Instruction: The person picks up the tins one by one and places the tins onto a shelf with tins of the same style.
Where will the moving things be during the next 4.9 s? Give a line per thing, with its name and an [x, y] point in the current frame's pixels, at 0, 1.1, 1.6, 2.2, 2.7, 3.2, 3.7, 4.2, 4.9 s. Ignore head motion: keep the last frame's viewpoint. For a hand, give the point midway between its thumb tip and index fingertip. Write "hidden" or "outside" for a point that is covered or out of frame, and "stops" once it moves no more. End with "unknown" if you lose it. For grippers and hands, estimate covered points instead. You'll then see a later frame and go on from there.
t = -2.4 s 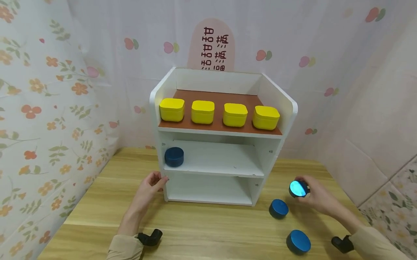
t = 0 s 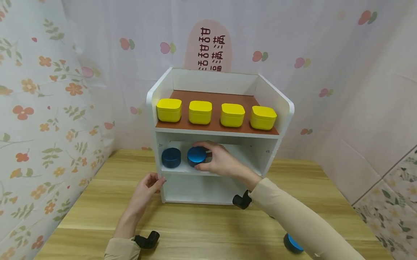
right hand: [196, 157] [195, 158] [194, 155] [207, 142] [225, 158] [266, 181] [296, 211] [304, 232] [304, 244]

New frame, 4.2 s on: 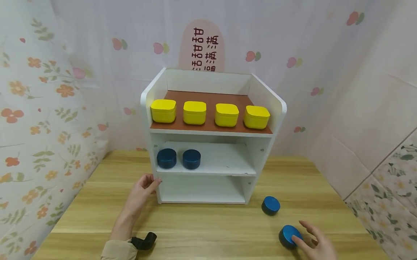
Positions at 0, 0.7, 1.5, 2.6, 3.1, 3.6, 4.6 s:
round blue tin: [291, 237] [288, 235] [282, 231] [262, 197] [244, 181] [229, 166] [215, 158]
right hand: [298, 228] [298, 239] [285, 231] [264, 198] [246, 182] [231, 167] [216, 158]

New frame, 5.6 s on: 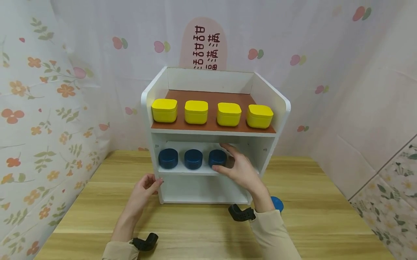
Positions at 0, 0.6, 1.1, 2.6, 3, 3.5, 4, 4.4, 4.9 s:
round blue tin: [276, 205] [276, 205] [276, 205] [276, 205] [275, 206] [277, 203] [278, 196] [275, 189] [262, 182]
right hand: [219, 156] [231, 160] [249, 170] [276, 202] [276, 205] [277, 203] [278, 196] [275, 189] [261, 180]

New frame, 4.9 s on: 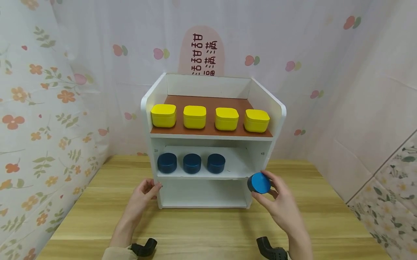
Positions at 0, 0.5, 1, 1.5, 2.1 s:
round blue tin: [259, 183] [247, 172] [240, 167] [239, 164] [240, 162]
right hand: [260, 183] [248, 173] [241, 168] [241, 163] [243, 161]

